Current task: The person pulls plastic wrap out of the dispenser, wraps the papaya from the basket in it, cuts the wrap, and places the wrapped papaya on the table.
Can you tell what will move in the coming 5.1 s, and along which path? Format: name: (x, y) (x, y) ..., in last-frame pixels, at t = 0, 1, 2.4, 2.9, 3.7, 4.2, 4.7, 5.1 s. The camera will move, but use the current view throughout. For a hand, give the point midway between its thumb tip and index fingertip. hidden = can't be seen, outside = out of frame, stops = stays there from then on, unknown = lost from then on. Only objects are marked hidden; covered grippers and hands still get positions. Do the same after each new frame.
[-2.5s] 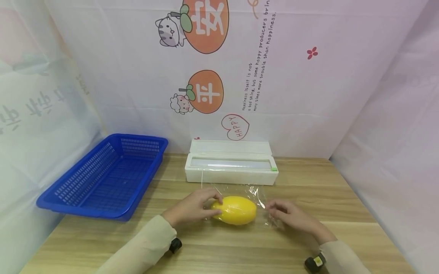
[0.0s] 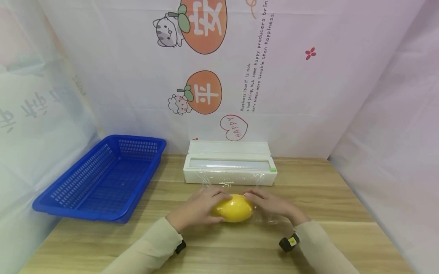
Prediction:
yellow papaya: (232, 208) (229, 204) (230, 192) (230, 192) (229, 189) stops
clear plastic wrap sheet: (233, 196) (230, 194) (230, 187) stops
left hand: (232, 209) (230, 203) (226, 190) (231, 192) stops
right hand: (248, 194) (241, 205) (243, 190) (243, 187) (240, 190) (239, 187) (250, 171) (265, 164)

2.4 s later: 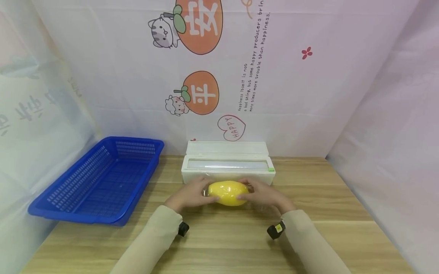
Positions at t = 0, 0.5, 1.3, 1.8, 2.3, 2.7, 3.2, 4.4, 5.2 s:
left hand: (224, 190) (229, 192) (228, 188) (227, 186) (228, 188) (228, 189) (230, 188) (275, 169) (273, 170)
right hand: (241, 190) (241, 187) (238, 190) (237, 188) (248, 172) (263, 164) (270, 165) stops

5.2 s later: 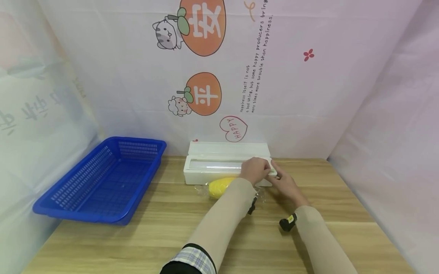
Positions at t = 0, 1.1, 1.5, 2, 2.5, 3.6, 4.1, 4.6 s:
green slide cutter: hidden (267, 170) (261, 170) (259, 170) hidden (245, 170) (239, 170) (235, 169)
left hand: (274, 171) (268, 171) (263, 170) (261, 171) (256, 171) (247, 170) (241, 170) (237, 170)

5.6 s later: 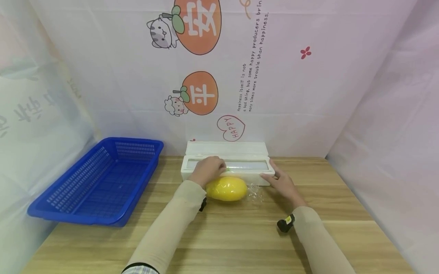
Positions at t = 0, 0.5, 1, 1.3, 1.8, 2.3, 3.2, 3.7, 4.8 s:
green slide cutter: (228, 169) (213, 169) (206, 169) (206, 169) (201, 168) (194, 169) (191, 168) (185, 169) (185, 167)
left hand: (230, 170) (216, 169) (209, 169) (208, 169) (203, 169) (196, 169) (192, 169) (187, 168) (188, 167)

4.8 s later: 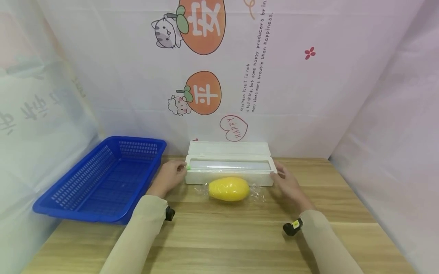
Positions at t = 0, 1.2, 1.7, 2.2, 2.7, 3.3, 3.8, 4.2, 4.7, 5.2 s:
yellow papaya: (229, 189) (230, 188) (232, 193) (233, 195) (232, 200) (232, 208) (232, 207) (232, 204) stops
clear plastic wrap sheet: (230, 188) (230, 188) (232, 191) (233, 193) (232, 198) (233, 208) (232, 208) (233, 204) (235, 204) (236, 202)
left hand: (191, 167) (227, 190) (229, 196) (230, 198) (231, 201) (228, 206) (226, 201) (220, 196) (235, 201) (234, 200)
right hand: (277, 166) (243, 189) (245, 192) (246, 194) (246, 199) (248, 204) (249, 204) (249, 199) (247, 197) (254, 192)

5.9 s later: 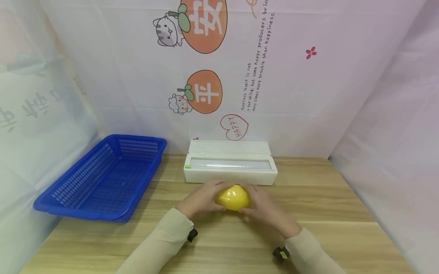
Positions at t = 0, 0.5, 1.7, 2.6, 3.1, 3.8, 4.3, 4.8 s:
yellow papaya: (233, 198) (234, 203) (232, 204) (235, 205) stops
clear plastic wrap sheet: (233, 198) (234, 203) (234, 206) (238, 208) (235, 213) (236, 210) stops
left hand: (234, 197) (235, 200) (228, 194) (227, 208) (228, 205) (233, 225) (238, 220) (240, 216)

